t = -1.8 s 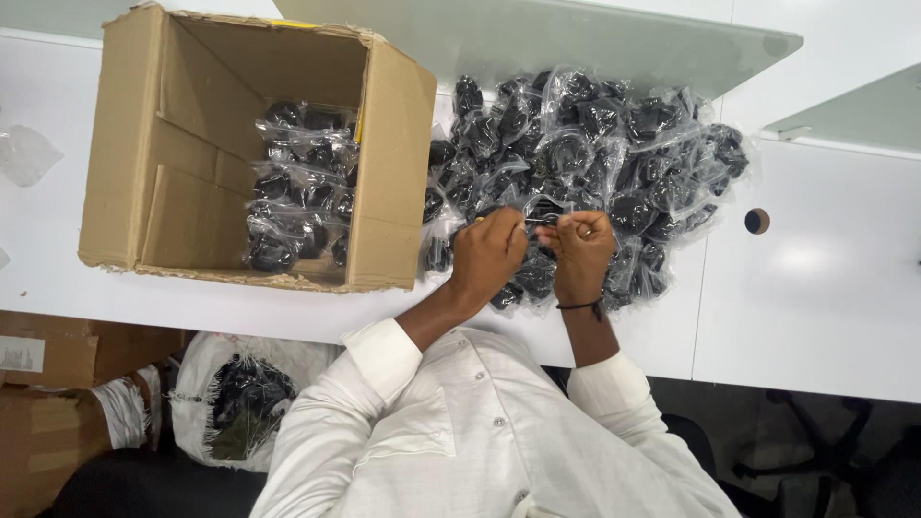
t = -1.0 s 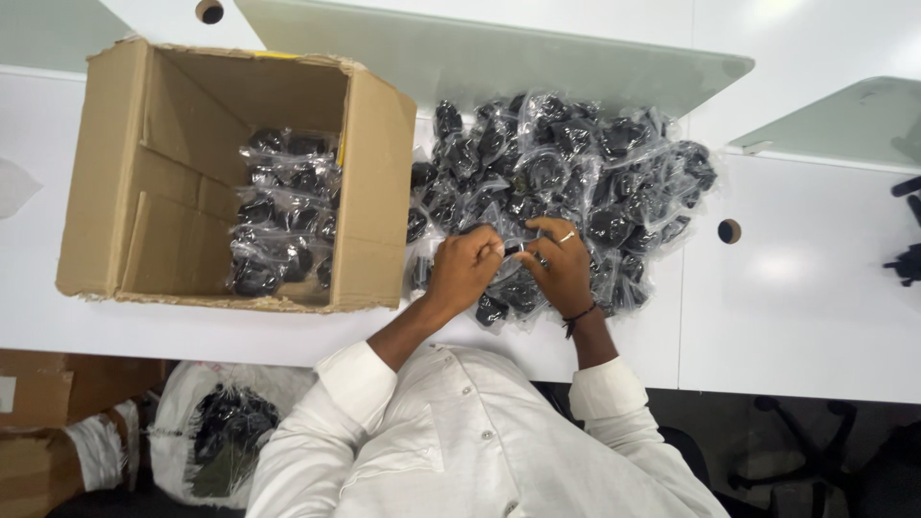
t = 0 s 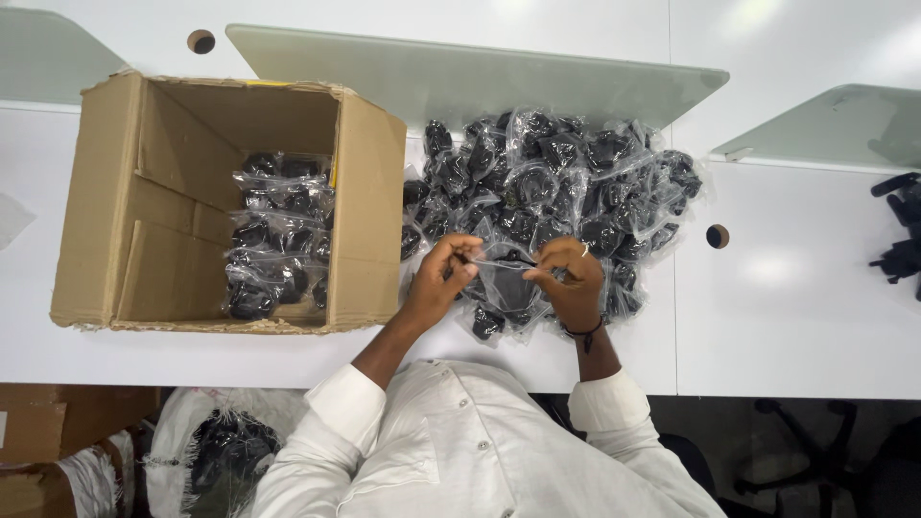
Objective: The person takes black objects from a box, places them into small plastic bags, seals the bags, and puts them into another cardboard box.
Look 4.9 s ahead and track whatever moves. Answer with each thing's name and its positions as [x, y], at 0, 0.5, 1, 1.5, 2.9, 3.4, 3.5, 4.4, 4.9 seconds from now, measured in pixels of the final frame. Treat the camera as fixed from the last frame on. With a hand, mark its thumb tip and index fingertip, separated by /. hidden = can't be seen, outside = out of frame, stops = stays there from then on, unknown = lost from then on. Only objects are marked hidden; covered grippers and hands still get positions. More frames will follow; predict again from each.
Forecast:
black object in clear zip bag: [505, 283] [492, 264] [510, 271] [509, 269] [519, 281] stops
left hand: [478, 267]/[479, 247] [468, 238]/[468, 236] [483, 248]/[482, 250] [479, 249]/[480, 250] [518, 268]/[508, 260] stops
right hand: [522, 275]/[541, 269] [551, 257]/[561, 246] [548, 249]/[544, 249] [553, 244]/[549, 242] [541, 256]/[539, 254] [537, 259]/[537, 257] [535, 261]/[538, 256] [537, 260]/[539, 259] [531, 265]/[532, 262]

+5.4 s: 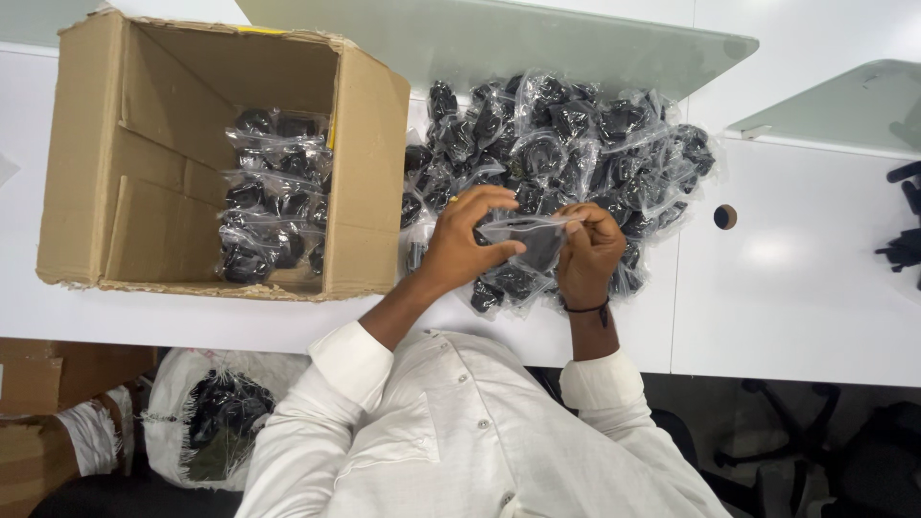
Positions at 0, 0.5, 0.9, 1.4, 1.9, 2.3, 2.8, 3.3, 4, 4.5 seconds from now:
black object in clear zip bag: [530, 242] [526, 239] [523, 243] [512, 245] [512, 248] [517, 248] [517, 246] [524, 253] [521, 260] [518, 261]
left hand: [523, 250]/[513, 206] [509, 224]/[516, 211] [508, 222]/[514, 211] [497, 219]/[500, 214] [499, 221]/[502, 218] [503, 223]/[506, 216] [501, 220]/[498, 212] [505, 230]/[503, 225] [525, 251]/[522, 218] [519, 240]/[514, 237]
right hand: [571, 222]/[574, 218] [570, 223]/[571, 219] [563, 224]/[566, 222] [559, 228]/[561, 229] [550, 229]/[553, 227] [555, 228]/[558, 226] [555, 228]/[560, 224] [561, 226]/[566, 228] [533, 241]/[541, 238] [525, 244]/[533, 239]

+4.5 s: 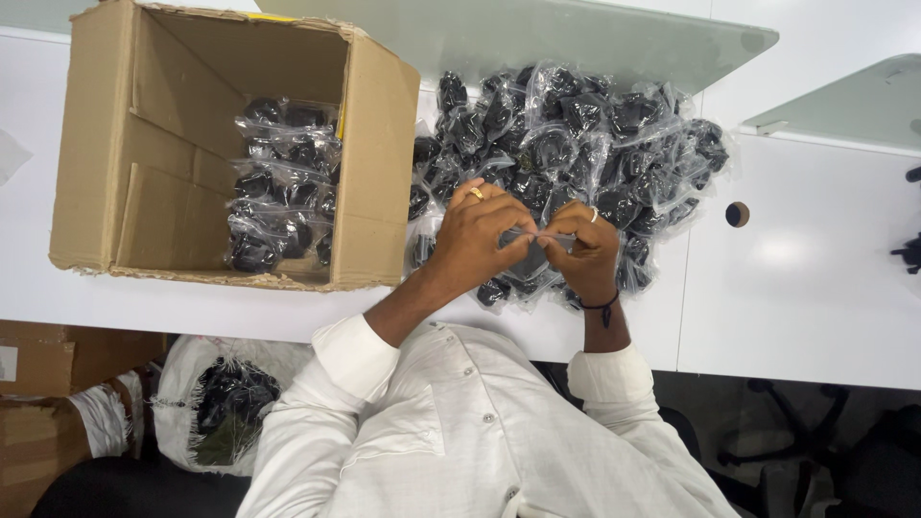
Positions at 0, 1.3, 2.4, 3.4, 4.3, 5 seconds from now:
left hand: [530, 236]/[525, 233] [526, 241]/[529, 207] [506, 221]/[509, 211] [505, 219]/[511, 215] [505, 217]/[509, 212] [514, 225]/[515, 221]

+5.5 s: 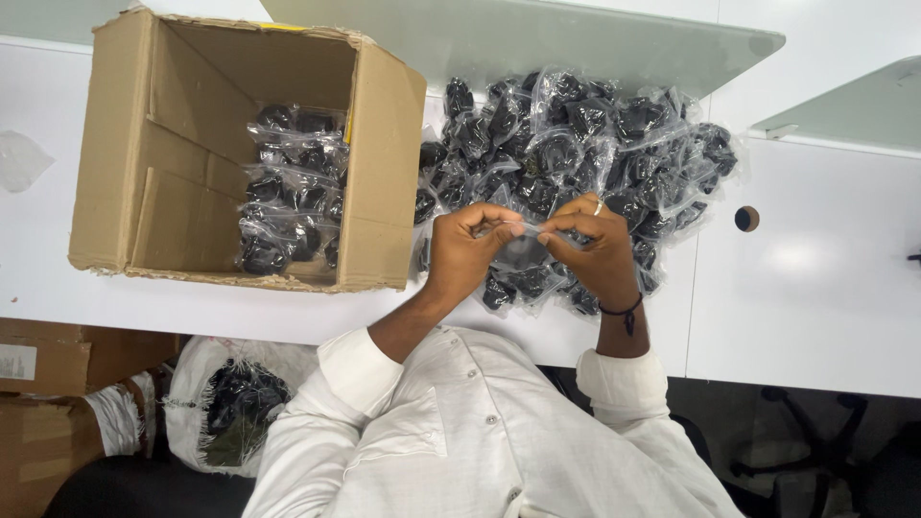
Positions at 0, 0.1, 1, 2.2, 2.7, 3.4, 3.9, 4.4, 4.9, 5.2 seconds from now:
black object in clear zip bag: [522, 252] [522, 252] [524, 259] [498, 263] [489, 265] [459, 247] [413, 245] [485, 171] [462, 134] [459, 156]
left hand: [518, 229]/[517, 220] [519, 229]/[517, 219] [518, 232]/[516, 228] [524, 235]/[512, 223] [523, 237]/[508, 224] [525, 259]/[513, 225] [514, 240]/[497, 214] [429, 201]/[416, 183] [493, 229]/[484, 212] [494, 237]/[487, 226]
right hand: [542, 237]/[545, 228] [540, 239]/[542, 230] [536, 237]/[539, 230] [530, 236]/[536, 232] [528, 235]/[533, 230] [535, 222]/[538, 215] [533, 228]/[529, 210] [570, 163]/[579, 139] [493, 123]/[496, 124] [477, 137]/[485, 137]

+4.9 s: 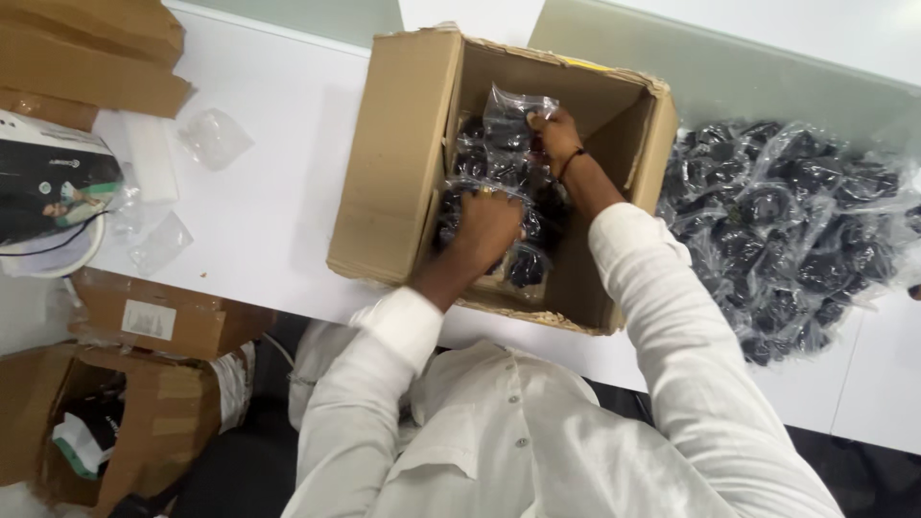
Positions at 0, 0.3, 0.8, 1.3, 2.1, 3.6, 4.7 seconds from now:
black object in clear zip bag: [512, 124] [504, 147] [496, 154] [419, 154] [327, 86] stops
clear plastic zip bag: hidden hidden hidden hidden [638, 163] [527, 237] [552, 259]
black plastic block: hidden hidden hidden hidden [638, 171] [541, 261] [562, 276]
left hand: [519, 224]/[511, 206] [517, 233]/[510, 221] [505, 195]/[507, 160] [445, 181]/[425, 152] [457, 305]/[459, 296] [521, 220]/[521, 235] [573, 228]/[563, 240]
right hand: [527, 117]/[529, 119] [509, 130]/[516, 132] [512, 148]/[522, 151] [407, 159]/[418, 164] [620, 164]/[631, 177] [526, 266]/[547, 252] [559, 250]/[557, 252]

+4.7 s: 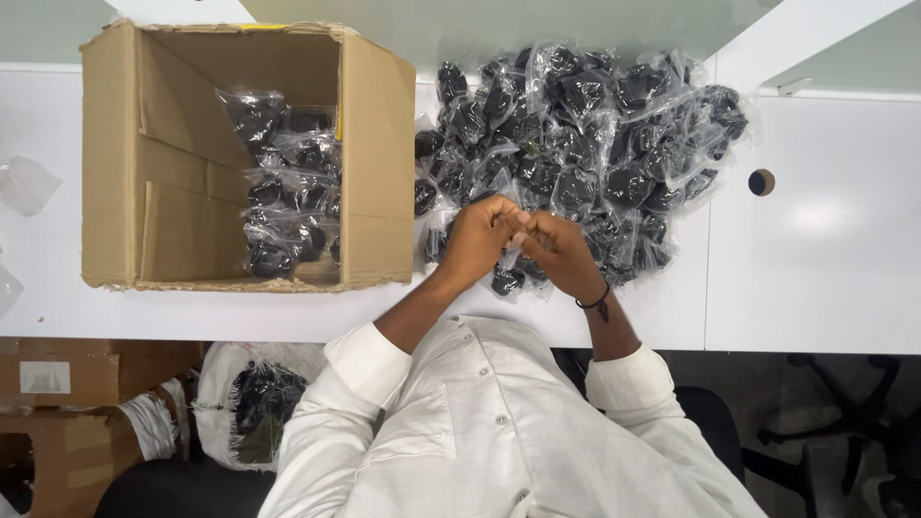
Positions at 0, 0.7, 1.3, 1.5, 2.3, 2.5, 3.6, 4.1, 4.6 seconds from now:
clear plastic zip bag: [512, 248] [518, 231] [514, 236] [509, 243] [513, 249] [521, 235] [536, 209] [485, 176] [488, 159]
black plastic block: [525, 263] [531, 261] [530, 261] [527, 263] [529, 263] [526, 252] [516, 213] [555, 198] [550, 196]
left hand: [527, 214]/[520, 227] [523, 243]/[522, 234] [520, 238]/[515, 241] [513, 224]/[507, 237] [502, 239]/[504, 249] [489, 236]/[478, 248] [507, 213]/[483, 199] [431, 171]/[431, 176] [446, 155]/[452, 162]
right hand: [519, 237]/[518, 239] [532, 232]/[523, 235] [524, 233]/[516, 243] [517, 241]/[516, 245] [526, 239]/[526, 249] [549, 212]/[552, 220] [542, 210]/[510, 201] [565, 216]/[549, 181] [565, 195]/[548, 178]

